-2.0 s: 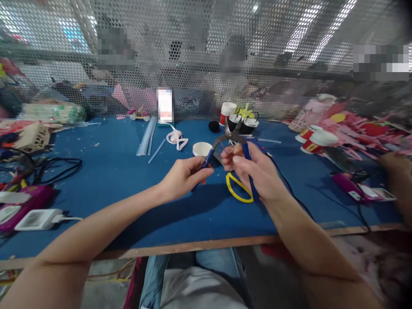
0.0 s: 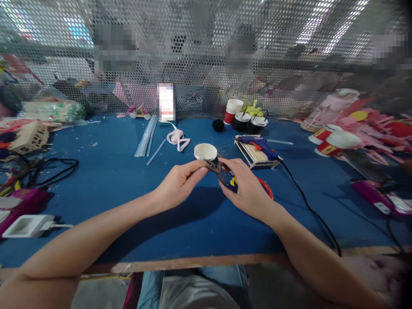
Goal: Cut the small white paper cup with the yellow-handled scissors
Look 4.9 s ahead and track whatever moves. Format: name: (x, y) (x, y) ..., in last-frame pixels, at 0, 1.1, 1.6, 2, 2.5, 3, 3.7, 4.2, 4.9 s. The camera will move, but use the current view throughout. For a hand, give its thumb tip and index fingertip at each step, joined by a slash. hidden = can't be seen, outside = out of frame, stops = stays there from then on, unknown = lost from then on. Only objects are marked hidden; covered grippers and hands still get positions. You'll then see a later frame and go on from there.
left hand: (206, 170)/(214, 170) (207, 170)/(208, 177) (206, 169)/(209, 178) (206, 169)/(213, 175) (205, 167)/(210, 175) (206, 169)/(209, 177) (208, 171)/(212, 178) stops
right hand: (223, 184)/(217, 160) (222, 186)/(216, 164) (223, 186)/(215, 165) (223, 184)/(216, 167) (220, 185)/(217, 165) (223, 185)/(218, 166) (222, 188)/(216, 167) (223, 187)/(216, 169) (224, 186)/(215, 171)

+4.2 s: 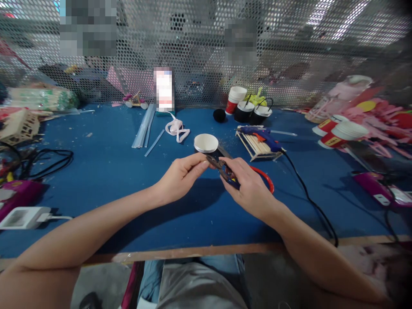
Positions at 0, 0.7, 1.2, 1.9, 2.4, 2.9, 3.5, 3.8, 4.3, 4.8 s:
left hand: (208, 163)/(212, 171) (208, 161)/(214, 170) (209, 160)/(211, 170) (205, 162)/(210, 163) (207, 162)/(209, 165) (207, 162)/(207, 170) (211, 160)/(209, 169) (211, 162)/(209, 170) (212, 165)/(211, 172) (213, 163)/(207, 168)

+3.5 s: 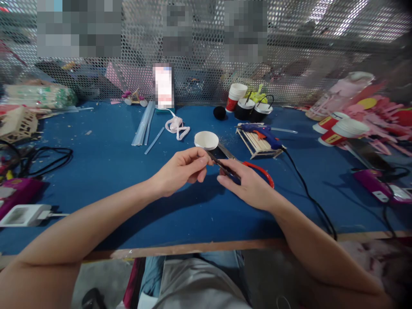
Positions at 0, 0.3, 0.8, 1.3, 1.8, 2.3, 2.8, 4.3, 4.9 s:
left hand: (211, 157)/(209, 166) (212, 159)/(209, 167) (213, 162)/(212, 169) (213, 160)/(208, 166) (213, 160)/(210, 164) (209, 159)/(208, 162) (202, 163)/(206, 166) (205, 161)/(204, 162) (206, 161)/(205, 163)
right hand: (219, 177)/(213, 163) (221, 176)/(217, 158) (223, 177)/(217, 161) (220, 176)/(216, 157) stops

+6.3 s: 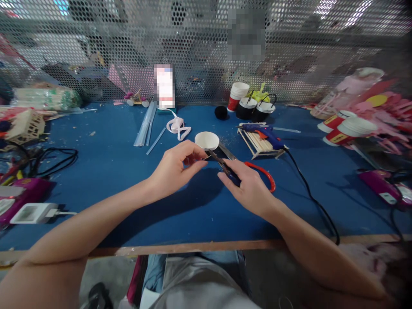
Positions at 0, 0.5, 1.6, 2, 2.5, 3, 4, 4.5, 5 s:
blue-handled pliers: (223, 166) (221, 167) (229, 154) (230, 155) (231, 156) (233, 154) (236, 154) (230, 158) (237, 154)
thin metal wire: (206, 158) (184, 180) (197, 174) (195, 173) (193, 171) (185, 177) (192, 179) (195, 180) (193, 191)
left hand: (205, 162)/(205, 160) (200, 164)/(205, 167) (213, 150)/(214, 151) (217, 150)/(215, 152) (215, 152)/(217, 154) (218, 146)/(218, 148) (234, 144)/(222, 155) (219, 149)/(219, 153) (231, 146)/(225, 154)
right hand: (220, 175)/(217, 162) (218, 176)/(212, 165) (226, 163)/(219, 154) (227, 166)/(220, 154) (228, 165)/(223, 156) (230, 163)/(221, 160) (233, 163)/(228, 149) (225, 166)/(218, 162) (234, 162)/(232, 146)

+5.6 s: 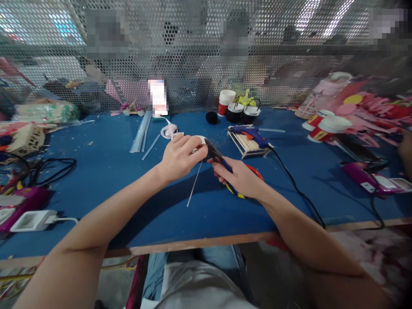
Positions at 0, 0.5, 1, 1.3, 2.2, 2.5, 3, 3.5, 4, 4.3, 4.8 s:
thin metal wire: (197, 175) (200, 176) (201, 176) (199, 148) (197, 147) (193, 166) (198, 149) (193, 170) (187, 167) (190, 167) (194, 167)
left hand: (203, 149)/(205, 152) (203, 151)/(205, 154) (207, 152)/(205, 152) (207, 145)/(205, 150) (209, 146)/(203, 152) (208, 145)/(207, 156) (209, 146)/(204, 151) (206, 147)/(204, 148) (209, 142)/(206, 154) (203, 147)/(202, 147) (209, 143)/(205, 150)
right hand: (213, 163)/(209, 165) (212, 166)/(209, 168) (213, 163)/(210, 162) (214, 163)/(211, 160) (214, 161)/(212, 156) (217, 157)/(214, 153) (214, 161)/(212, 156) (217, 157)/(214, 156) (218, 157)/(217, 152) (217, 157)/(214, 155) (217, 157)/(217, 150)

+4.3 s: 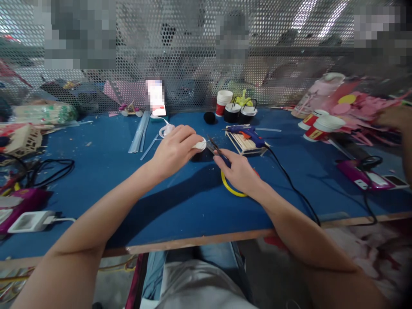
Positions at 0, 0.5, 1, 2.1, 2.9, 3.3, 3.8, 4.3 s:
thin metal wire: (187, 166) (192, 167) (194, 171) (208, 147) (208, 146) stops
left hand: (200, 147)/(199, 146) (206, 143)/(202, 150) (207, 144)/(202, 154) (202, 146)/(197, 156) (204, 148)/(202, 158) (204, 149)/(201, 152) (206, 147)/(201, 150) (200, 150)/(206, 150)
right hand: (214, 157)/(211, 154) (215, 157)/(214, 150) (211, 161)/(206, 155) (215, 155)/(212, 154) (214, 156)/(211, 154) (211, 160)/(208, 159) (209, 163)/(206, 159) (211, 158)/(214, 168)

